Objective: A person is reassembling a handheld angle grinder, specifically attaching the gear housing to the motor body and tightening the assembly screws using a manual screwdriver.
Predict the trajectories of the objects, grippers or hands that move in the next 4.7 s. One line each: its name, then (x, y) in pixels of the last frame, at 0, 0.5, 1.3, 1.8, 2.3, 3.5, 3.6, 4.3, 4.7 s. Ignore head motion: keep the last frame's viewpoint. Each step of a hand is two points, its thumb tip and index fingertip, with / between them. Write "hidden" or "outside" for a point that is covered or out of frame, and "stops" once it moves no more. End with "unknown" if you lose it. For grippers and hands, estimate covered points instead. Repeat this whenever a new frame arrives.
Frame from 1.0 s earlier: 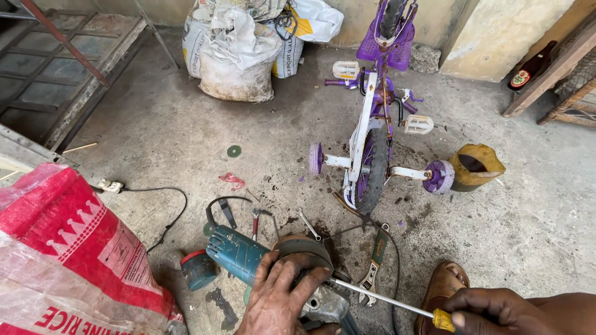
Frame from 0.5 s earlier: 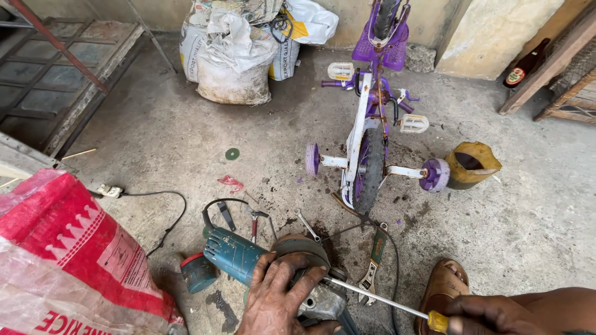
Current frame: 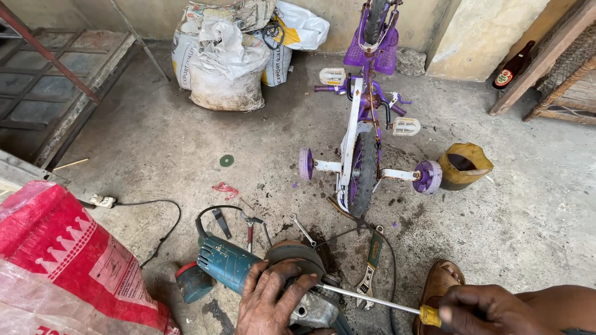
screwdriver with yellow and black handle: (408, 309) (407, 311) (408, 299) (408, 297) (408, 300) (406, 301) (406, 299) (408, 302) (407, 306)
left hand: (335, 331)/(315, 275) (335, 331)/(315, 273) (339, 326)/(317, 270) (339, 325)/(317, 269) (339, 320)/(319, 268) (335, 324)/(316, 270) (336, 323)/(316, 268) (340, 322)/(318, 268) (339, 320)/(316, 267)
right hand: (444, 313)/(445, 327) (441, 320)/(434, 330) (445, 319)/(447, 291) (437, 318)/(439, 296) (442, 324)/(443, 305) (441, 318)/(427, 303) (440, 328)/(424, 298) (446, 331)/(430, 285) (441, 308)/(420, 304)

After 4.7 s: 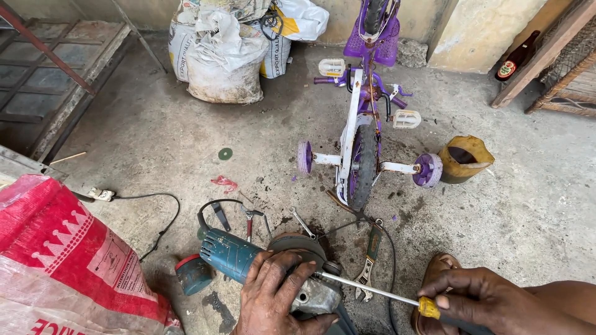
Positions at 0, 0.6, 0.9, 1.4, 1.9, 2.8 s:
screwdriver with yellow and black handle: (407, 301) (406, 292) (406, 292) (405, 294) (408, 288) (409, 285)
right hand: (441, 303)/(419, 299) outside/(435, 296) (443, 308)/(422, 292) (437, 301)/(416, 291) (444, 321)/(429, 286) (459, 321)/(429, 287)

